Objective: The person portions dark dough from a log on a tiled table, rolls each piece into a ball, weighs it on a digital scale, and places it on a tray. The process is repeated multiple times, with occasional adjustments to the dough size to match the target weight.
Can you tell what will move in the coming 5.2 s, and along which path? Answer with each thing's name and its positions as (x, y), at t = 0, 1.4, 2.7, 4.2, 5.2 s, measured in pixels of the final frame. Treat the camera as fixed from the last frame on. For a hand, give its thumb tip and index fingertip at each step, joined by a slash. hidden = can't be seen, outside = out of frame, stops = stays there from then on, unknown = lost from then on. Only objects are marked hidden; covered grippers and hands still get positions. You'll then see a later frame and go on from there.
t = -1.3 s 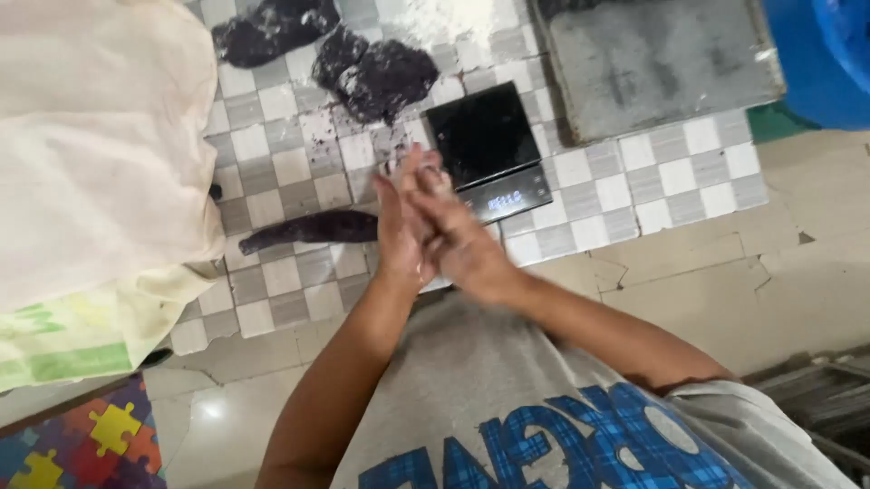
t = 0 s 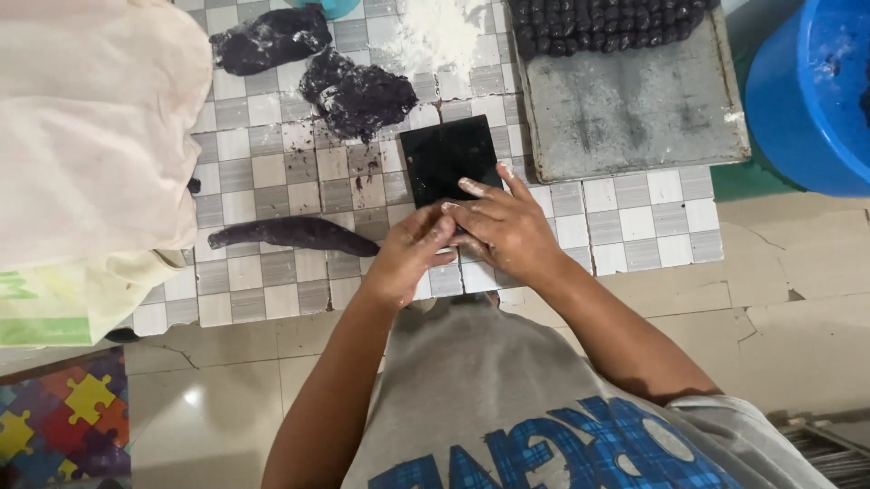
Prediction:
dark dough ball: hidden (522, 188) hidden (519, 181) (447, 167)
left hand: (450, 218)/(453, 202) (412, 176)/(422, 170) (367, 223)/(380, 222) (355, 238)/(361, 229) (357, 279)/(361, 249)
right hand: (447, 244)/(448, 214) (510, 199)/(517, 163) (544, 132)/(520, 188) (522, 160)/(510, 158) (363, 295)/(350, 268)

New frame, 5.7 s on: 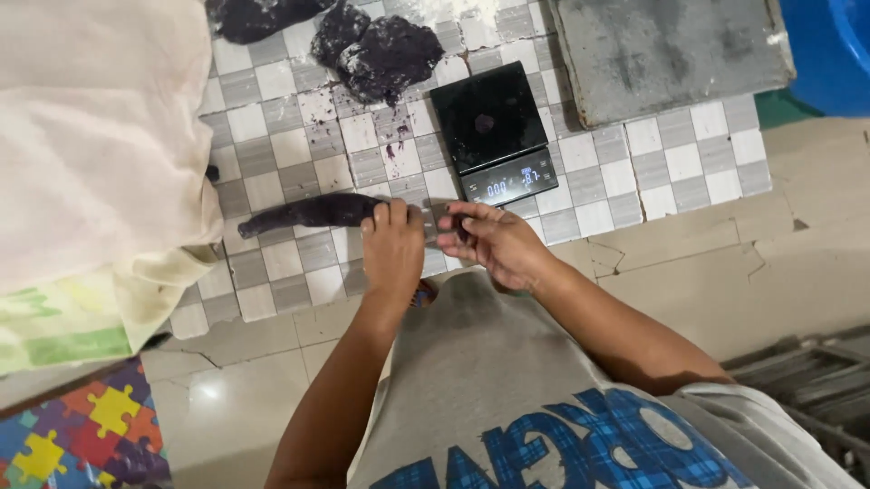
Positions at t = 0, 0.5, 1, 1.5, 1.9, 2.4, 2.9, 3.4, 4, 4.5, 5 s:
dark purple dough log: (324, 211) (328, 208) (344, 201) stops
small dark dough scrap: (212, 173) (212, 173) (212, 173) (212, 173) (212, 173) (212, 173) (238, 171) (265, 170) (402, 168) (388, 150) (366, 124)
left hand: (410, 217)/(411, 214) (442, 229)/(426, 220) (475, 197)/(469, 176) (532, 165)/(518, 154) (486, 126)/(482, 119) (457, 121)/(478, 85) (229, 190)/(217, 168) (268, 177)/(259, 165) (410, 176)/(393, 174) (412, 157)/(440, 178) (335, 120)/(386, 86)
right hand: (465, 223)/(447, 207) (470, 205)/(461, 192) (476, 178)/(461, 163) (546, 133)/(524, 133) (582, 104)/(568, 93) (580, 140)/(568, 125) (548, 160)/(540, 153) (590, 161)/(581, 160) (646, 106)/(611, 120) (434, 180)/(427, 153) (405, 216)/(377, 175)

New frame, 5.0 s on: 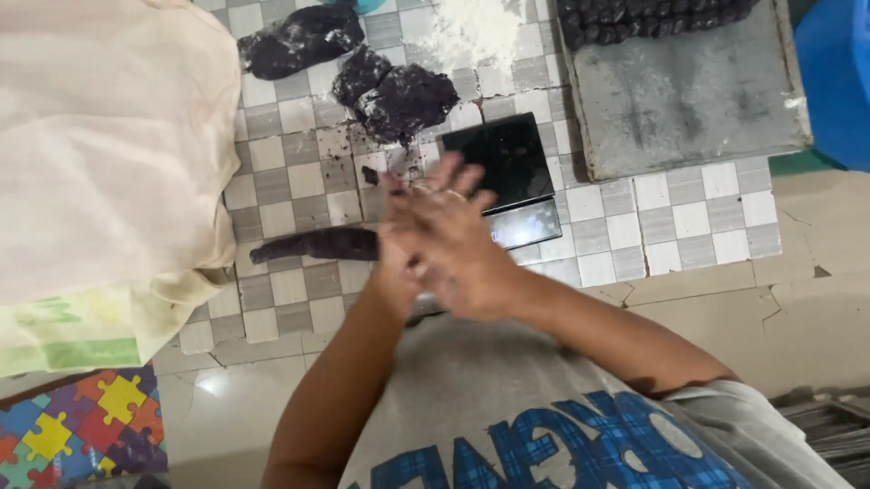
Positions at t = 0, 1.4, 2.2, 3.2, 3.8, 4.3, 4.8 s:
dark dough ball: hidden hidden (441, 217) (501, 151) (501, 151) (493, 156) hidden
dark dough ball: hidden hidden hidden hidden (430, 254) (455, 202) hidden
left hand: (340, 173)/(393, 139) (397, 178)/(366, 148) (440, 225)/(433, 198) (408, 267)/(406, 247) (434, 270)/(424, 262) (449, 215)/(449, 205) (437, 132)/(481, 124)
right hand: (398, 271)/(374, 231) (558, 142)/(577, 87) (437, 227)/(434, 201) (545, 164)/(545, 140) (514, 166)/(511, 142) (490, 170)/(485, 143) (439, 244)/(419, 187)

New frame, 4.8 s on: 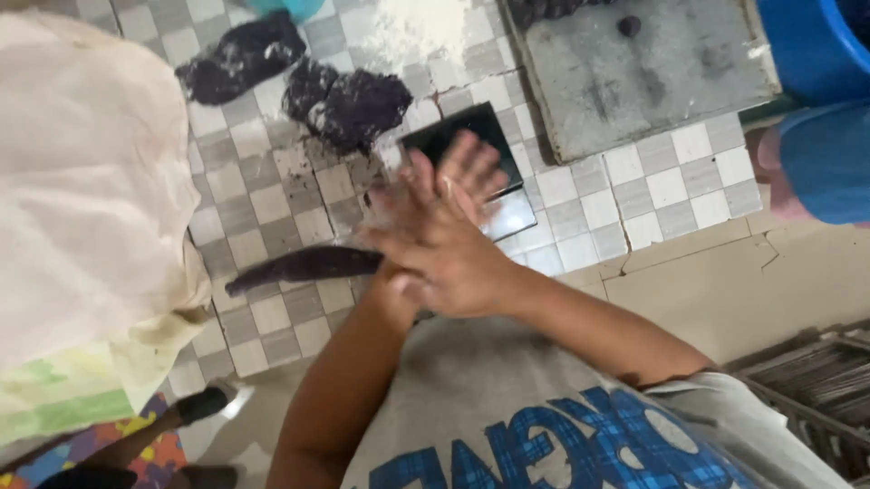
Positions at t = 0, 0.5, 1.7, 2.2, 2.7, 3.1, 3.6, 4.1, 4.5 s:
dark dough ball: hidden hidden (469, 173) (469, 173) (469, 173) (453, 176) (479, 182) (507, 188) (530, 193)
left hand: (386, 150)/(434, 131) (376, 238)/(413, 171) unknown
right hand: (399, 269)/(370, 214) (406, 356)/(369, 288) (570, 217)/(547, 176) (596, 235)/(567, 195) (530, 202)/(508, 166) (457, 199)/(441, 169) (394, 319)/(370, 240) (419, 364)/(378, 307) (552, 152)/(513, 156)

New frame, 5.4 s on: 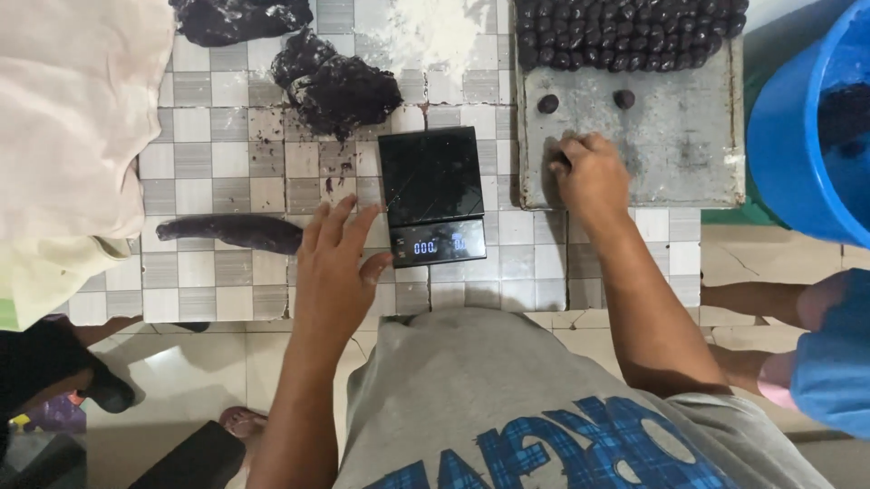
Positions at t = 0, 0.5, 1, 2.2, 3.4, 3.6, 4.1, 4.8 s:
dark dough ball: (561, 160) (617, 154) (642, 122) hidden hidden hidden hidden hidden
dark dough ball: (548, 103) (548, 103) (548, 103) (548, 103) (666, 77) (740, 68) hidden hidden
left hand: (388, 256)/(373, 209) (359, 286)/(343, 245) (358, 284)/(342, 245) (415, 280)/(393, 240) (398, 301)/(377, 263) (398, 310)/(379, 271) (325, 288)/(307, 246) (336, 274)/(332, 259)
right hand: (556, 166)/(562, 145) (614, 147)/(617, 136) (613, 135)/(648, 106) (731, 51)/(758, 26) (663, 90)/(663, 60) (749, 86)/(750, 45) (735, 85)/(779, 37) (440, 272)/(446, 241)

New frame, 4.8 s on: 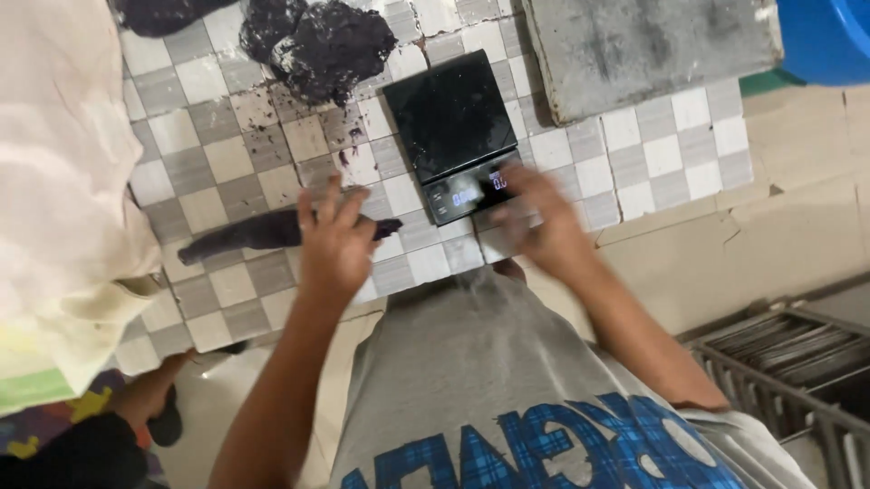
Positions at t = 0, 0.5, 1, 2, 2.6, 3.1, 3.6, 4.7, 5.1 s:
dark purple dough log: (280, 230) (274, 237) (268, 233) (283, 234) (262, 235) stops
dark dough piece: hidden (408, 245) (521, 158) (474, 109) (448, 126) (461, 162) (437, 143) (459, 89) (459, 89)
left hand: (381, 247)/(372, 233) (396, 250)/(389, 244) (389, 223)/(375, 208) (440, 270)/(425, 256) (470, 153)/(436, 119) (485, 152)/(479, 155) (365, 191)/(365, 184) (353, 171)/(352, 156) (359, 212)/(362, 199)
right hand: (498, 212)/(497, 177) (376, 255)/(371, 231) (535, 130)/(510, 138) (510, 124)/(515, 76) (492, 137)/(494, 96) (496, 156)/(486, 142) (452, 159)/(440, 126) (522, 76)/(510, 61) (567, 42)/(507, 82)

